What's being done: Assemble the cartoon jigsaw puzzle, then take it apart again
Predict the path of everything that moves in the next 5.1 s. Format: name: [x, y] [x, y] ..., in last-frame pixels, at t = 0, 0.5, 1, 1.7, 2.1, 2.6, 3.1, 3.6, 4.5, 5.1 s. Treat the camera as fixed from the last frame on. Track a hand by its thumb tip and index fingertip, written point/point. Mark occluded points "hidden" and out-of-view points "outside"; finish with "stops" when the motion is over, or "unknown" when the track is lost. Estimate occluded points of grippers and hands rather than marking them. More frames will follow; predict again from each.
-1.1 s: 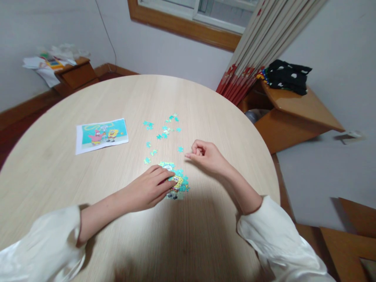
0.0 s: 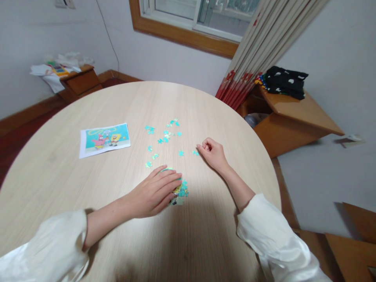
turquoise jigsaw piece: [182, 154] [182, 154] [182, 154] [182, 154] [182, 154] [182, 154] [182, 154] [182, 154] [173, 157] [171, 156]
turquoise jigsaw piece: [195, 153] [195, 153] [195, 153] [195, 153] [195, 153] [195, 153] [195, 153] [194, 153] [184, 152] [179, 152]
turquoise and yellow jigsaw piece: [169, 125] [169, 125] [169, 125] [169, 125] [169, 126] [168, 125] [160, 154] [165, 154] [160, 158] [159, 158]
left hand: [172, 193]/[183, 185] [175, 193]/[181, 192] [170, 189]/[175, 190] [163, 130]/[166, 133] [164, 133]/[165, 132] [163, 132]/[166, 131] [155, 149]/[156, 152] [156, 149]/[158, 153] [156, 170]/[162, 165] [152, 165]/[157, 156]
right hand: [197, 146]/[204, 150] [198, 146]/[204, 150] [198, 147]/[205, 151] [179, 129]/[177, 128] [171, 127]/[170, 126] [170, 121]/[170, 123] [167, 154]/[170, 158] [195, 150]/[194, 152] [174, 159]/[173, 158] [188, 157]/[179, 154]

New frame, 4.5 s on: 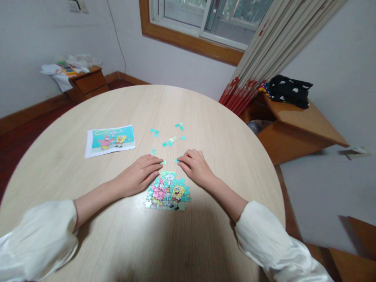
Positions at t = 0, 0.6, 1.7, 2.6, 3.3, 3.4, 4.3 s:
turquoise jigsaw piece: [188, 157] [182, 156] hidden [209, 156] stops
pale yellow-green jigsaw piece: [172, 140] [172, 140] [172, 140] hidden hidden hidden [209, 135]
left hand: [159, 173]/[166, 168] [156, 168]/[161, 159] [165, 163]/[169, 155] [164, 153]/[163, 150] [162, 152]/[161, 147] stops
right hand: [177, 162]/[176, 162] [192, 161]/[182, 158] [186, 157]/[173, 145] [171, 145]/[170, 146] [178, 136]/[180, 143] [185, 134]/[187, 141] [207, 139]/[206, 132]

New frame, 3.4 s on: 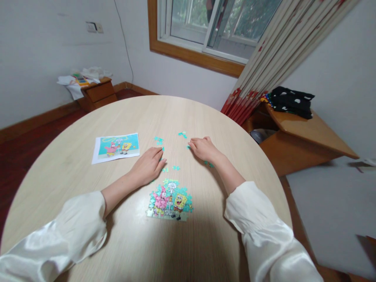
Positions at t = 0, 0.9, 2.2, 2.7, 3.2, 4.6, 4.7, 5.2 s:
turquoise jigsaw piece: [177, 168] [177, 168] [177, 168] [177, 168] [176, 168] [183, 184] [183, 184] [180, 182]
turquoise jigsaw piece: [211, 165] [211, 165] hidden [195, 153] stops
pale yellow-green jigsaw piece: hidden [211, 144] [219, 151] stops
left hand: [166, 160]/[166, 155] [165, 159]/[166, 154] [170, 146]/[171, 140] [156, 160]/[159, 162] [160, 163]/[164, 164] [174, 213]/[180, 200] stops
right hand: [188, 142]/[190, 150] [210, 148]/[208, 141] [191, 148]/[190, 138] [195, 168]/[192, 156] [180, 174]/[173, 169] [184, 181]/[182, 184] [184, 181]/[181, 184] [180, 182]/[176, 180]

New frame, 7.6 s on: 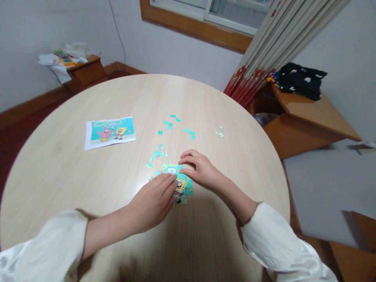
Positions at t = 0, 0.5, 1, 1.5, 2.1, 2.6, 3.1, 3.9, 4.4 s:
turquoise jigsaw piece: [180, 167] [181, 166] [179, 166] [179, 165] [185, 156] [162, 164] stops
left hand: [174, 196]/[180, 185] [174, 197]/[179, 184] [176, 199]/[182, 181] [176, 197]/[184, 182] [173, 192]/[184, 179] [147, 174]/[145, 186] [157, 201]/[164, 194] [155, 204]/[162, 195] [154, 205]/[165, 192]
right hand: [181, 170]/[177, 166] [180, 166]/[179, 166] [178, 165]/[176, 166] [179, 163]/[176, 164] [185, 152]/[184, 150] [161, 162]/[158, 163] [162, 164]/[158, 166] [164, 158]/[158, 162] [161, 166]/[160, 166]

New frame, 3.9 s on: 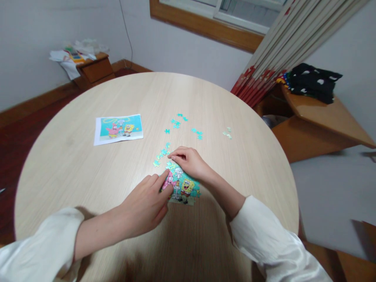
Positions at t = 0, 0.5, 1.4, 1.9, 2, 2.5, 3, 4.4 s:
turquoise jigsaw piece: [170, 162] [169, 164] [170, 161] [167, 161] [166, 162] [162, 166] [166, 165] [165, 162]
left hand: [161, 201]/[168, 193] [160, 203]/[170, 190] [163, 206]/[166, 206] [164, 167]/[165, 169] [165, 166]/[165, 171] [163, 162]/[163, 163] [168, 167]/[164, 163] [165, 164]/[162, 160]
right hand: [171, 157]/[165, 160] [168, 165]/[167, 164] [169, 157]/[163, 160] [167, 158]/[166, 158] [167, 160]/[167, 159] [166, 163]/[164, 163] [164, 167]/[163, 166] [167, 163]/[160, 161]

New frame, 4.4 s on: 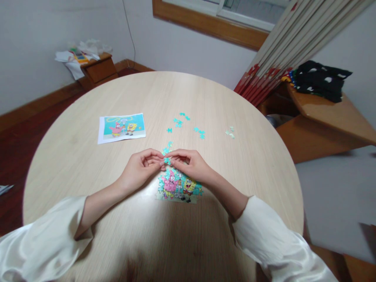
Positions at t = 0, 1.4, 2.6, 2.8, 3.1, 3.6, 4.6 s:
turquoise jigsaw piece: [167, 161] [167, 166] [169, 165] [169, 164] [169, 165] [194, 166] [191, 168]
left hand: [167, 163]/[164, 159] [160, 180]/[169, 181] [157, 189]/[166, 185] [158, 188]/[168, 182] [161, 188]/[169, 182] [161, 184]/[172, 179] [168, 185]/[171, 190]
right hand: [169, 161]/[162, 160] [169, 161]/[162, 166] [175, 156]/[170, 158] [168, 164]/[166, 163] [168, 162]/[167, 162] [194, 162]/[192, 163] [191, 166]/[194, 166]

